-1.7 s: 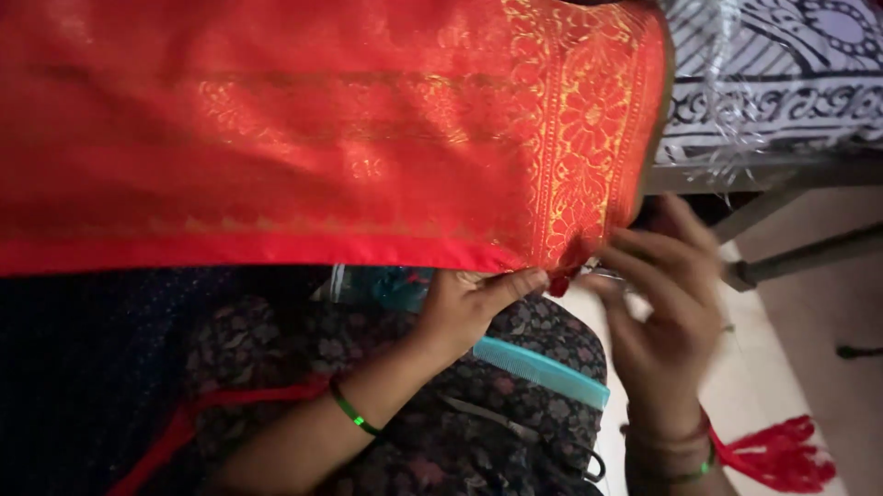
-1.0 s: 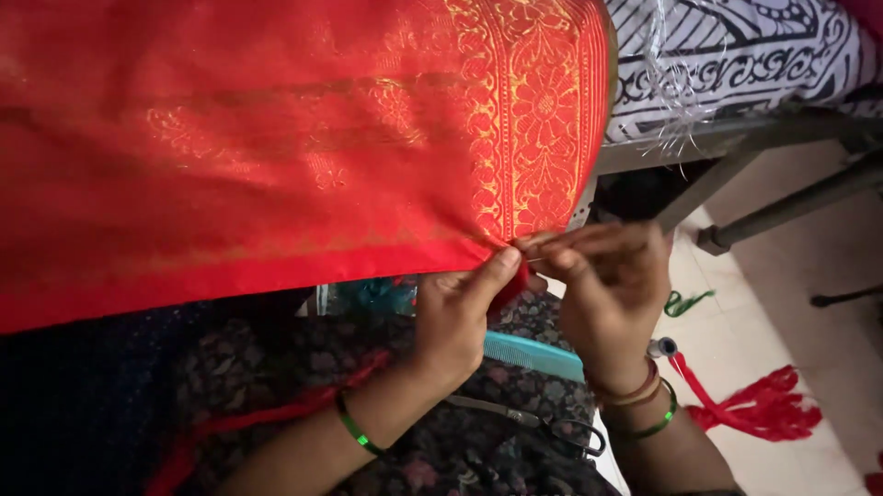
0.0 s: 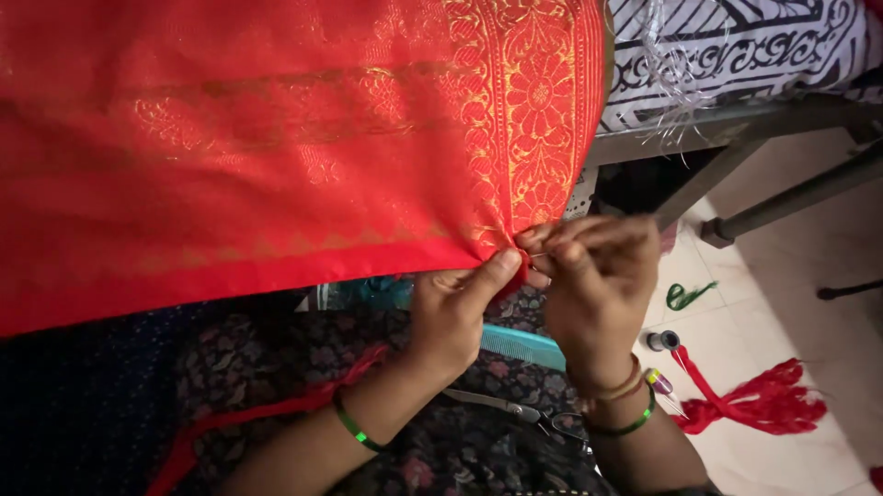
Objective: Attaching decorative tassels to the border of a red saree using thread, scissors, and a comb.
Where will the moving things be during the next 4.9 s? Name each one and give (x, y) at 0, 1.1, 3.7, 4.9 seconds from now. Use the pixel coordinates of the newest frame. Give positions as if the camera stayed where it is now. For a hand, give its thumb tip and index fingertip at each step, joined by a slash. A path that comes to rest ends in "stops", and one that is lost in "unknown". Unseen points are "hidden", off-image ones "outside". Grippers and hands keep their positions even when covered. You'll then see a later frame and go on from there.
red saree with gold border: (317, 149) (321, 143) (323, 157) (293, 175)
red thread bundle: (512, 282) (512, 278) (547, 363) (462, 273)
left hand: (506, 255)/(526, 258) (507, 255)/(526, 258) (490, 263)/(500, 246) (478, 233)/(487, 224)
right hand: (564, 243)/(584, 241) (568, 223)/(571, 220) (603, 487)/(605, 479) (497, 247)/(492, 240)

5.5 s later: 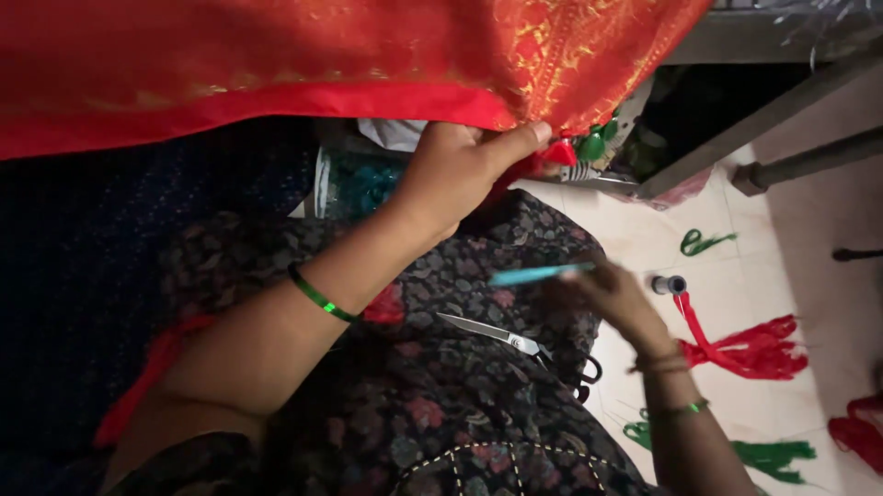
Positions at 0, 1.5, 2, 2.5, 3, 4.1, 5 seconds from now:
red saree with gold border: (331, 58) (333, 2) outside outside outside (336, 12) (339, 4)
turquoise comb: (549, 274) (677, 174) (638, 212) (653, 219) (623, 278) (548, 288) (548, 288)
red thread bundle: (508, 179) (497, 200) (512, 195) (510, 193) (505, 204) (514, 216) (537, 227)
left hand: (541, 134)/(550, 128) (538, 144)/(540, 152) (537, 151)/(537, 166) (536, 148)/(539, 164) (537, 143)/(543, 158) (538, 171)/(540, 166) (539, 178)/(551, 181)
right hand: (580, 278)/(570, 267) (618, 215)/(591, 174) (603, 230)/(568, 193) (603, 224)/(565, 219) (583, 289)/(568, 291) (528, 201)/(523, 190) (607, 200)/(592, 204)

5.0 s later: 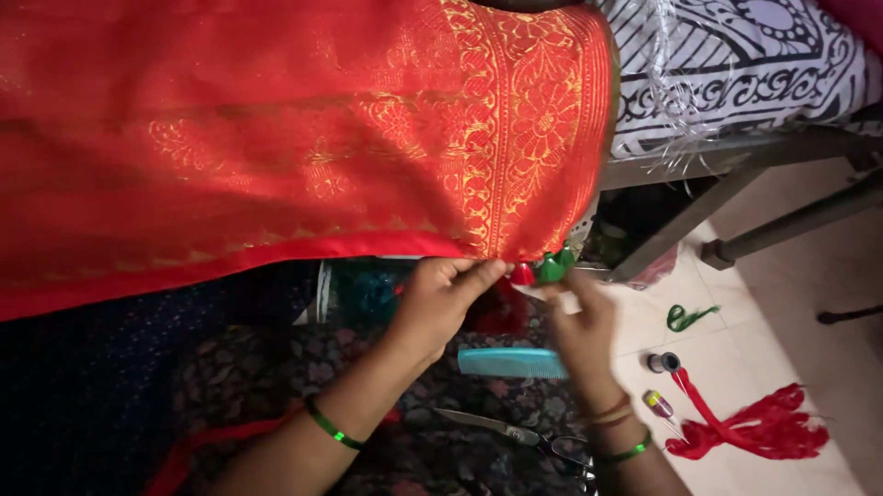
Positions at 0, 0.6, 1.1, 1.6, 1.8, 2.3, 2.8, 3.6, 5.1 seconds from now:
red saree with gold border: (320, 149) (338, 141) (323, 145) (319, 153) (315, 165) (326, 161) (326, 160) (320, 137) (313, 132)
red thread bundle: (502, 309) (502, 298) (499, 296) (482, 313) (476, 320) hidden hidden (453, 307) (455, 302)
silver thread strand: hidden hidden (685, 168) (495, 334) (492, 329) (486, 318) (479, 306) hidden hidden
left hand: (497, 267)/(510, 267) (515, 267)/(523, 267) (507, 266)/(513, 265) (494, 268)/(503, 276) (475, 260)/(484, 266) (491, 275)/(500, 280) (490, 263)/(500, 278) (488, 263)/(484, 273) (471, 264)/(466, 260)
right hand: (561, 279)/(551, 282) (594, 309)/(585, 306) (686, 196)/(696, 195) (525, 363)/(517, 356) (769, 381)/(737, 342) (484, 337)/(468, 290) (487, 355)/(500, 305) (537, 233)/(515, 218) (512, 283)/(485, 274)

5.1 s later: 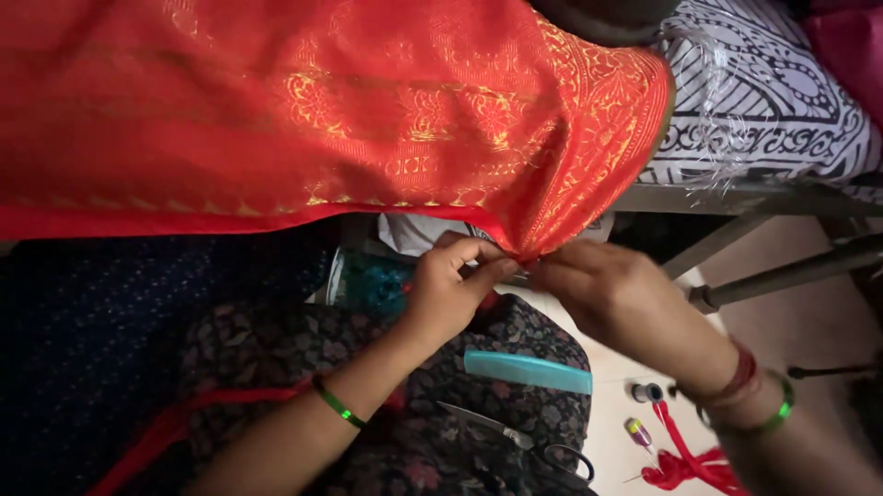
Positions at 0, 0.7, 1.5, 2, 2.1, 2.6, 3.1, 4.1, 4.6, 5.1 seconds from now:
red thread bundle: (488, 300) (480, 305) hidden hidden hidden hidden hidden (551, 299) stops
silver thread strand: hidden hidden (509, 236) (510, 244) (510, 245) (511, 252) hidden hidden hidden (543, 281)
left hand: (509, 266)/(503, 263) (503, 266)/(505, 265) (514, 265)/(522, 253) (517, 270)/(513, 261) (523, 274)/(513, 263) (525, 276)/(517, 266) (535, 281)/(529, 276) (526, 275)/(519, 277) (532, 288)/(527, 287) (544, 315)/(545, 299)
right hand: (557, 286)/(534, 274) (527, 269)/(528, 254) (535, 249)/(514, 226) (541, 264)/(535, 266) (541, 261)/(531, 264) (541, 262)/(534, 263) (537, 264)/(542, 263) (551, 290)/(543, 262) (557, 288)/(561, 271) (554, 294)/(552, 289)

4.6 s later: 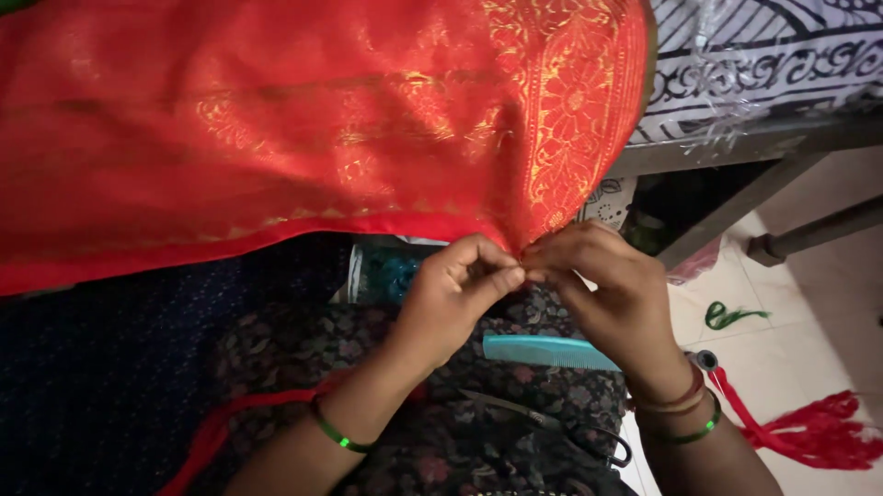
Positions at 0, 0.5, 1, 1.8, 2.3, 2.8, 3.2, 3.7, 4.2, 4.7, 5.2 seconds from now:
black-handled scissors: (544, 419) (544, 419) (544, 419) (544, 419) (544, 419) (544, 419) (544, 419) (544, 419) (544, 419) (544, 419) (557, 455)
silver thread strand: hidden (525, 268) (532, 269) (524, 263) (527, 266) (530, 270) (532, 273) (525, 267) (503, 254) (511, 245) (511, 213)
left hand: (517, 276)/(512, 275) (528, 304)/(528, 287) (505, 270)/(514, 253) (509, 265)/(506, 264) (510, 262)/(509, 258) (500, 271)/(493, 261) (516, 277)/(507, 268) (501, 268)/(489, 265) (482, 246)/(475, 250) (505, 258)/(495, 262) (508, 231)/(503, 229)
right hand: (536, 276)/(535, 258) (539, 281)/(537, 275) (550, 282)/(550, 270) (549, 274)/(548, 258) (537, 260)/(532, 227) (525, 271)/(513, 246) (556, 272)/(558, 256) (554, 275)/(559, 271) (545, 264)/(550, 266) (544, 406)/(542, 392) outside/(592, 466)

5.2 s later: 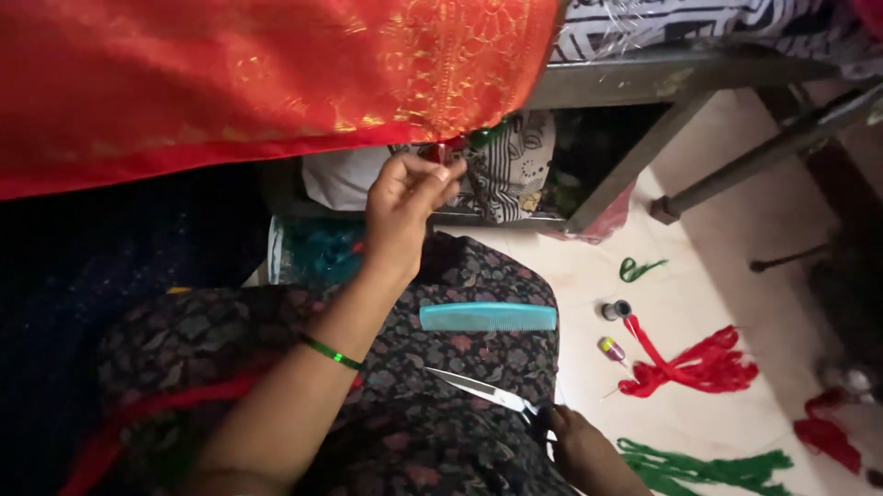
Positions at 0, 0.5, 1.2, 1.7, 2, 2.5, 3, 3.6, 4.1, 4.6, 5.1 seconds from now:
red saree with gold border: (269, 76) (269, 76) (254, 41) (245, 126) stops
black-handled scissors: (512, 401) (538, 292) (578, 242) (569, 192) (539, 160) (548, 203) (504, 371) (483, 358) stops
red thread bundle: (441, 156) (441, 156) (433, 189) (444, 205) (444, 222) (426, 225) (395, 316) (403, 341) (525, 157) (459, 235) (446, 246)
left hand: (440, 172)/(435, 171) (418, 172)/(415, 172) (448, 146)/(446, 126) (443, 173)/(455, 174) (445, 179)/(456, 180) (419, 183)/(432, 186) (421, 366)/(433, 374) (381, 385)/(396, 389) (354, 284)/(343, 265) (358, 286)/(372, 263) (447, 270)/(454, 244)
right hand: (557, 446)/(546, 409) (569, 362)/(569, 346) (594, 310)/(606, 295) (590, 275)/(611, 227) (570, 245)/(590, 190) (586, 264)/(592, 231) (557, 391)/(529, 380) (426, 299)/(412, 297) (487, 208)/(490, 183) (582, 167)/(540, 183) (440, 259)/(445, 238)

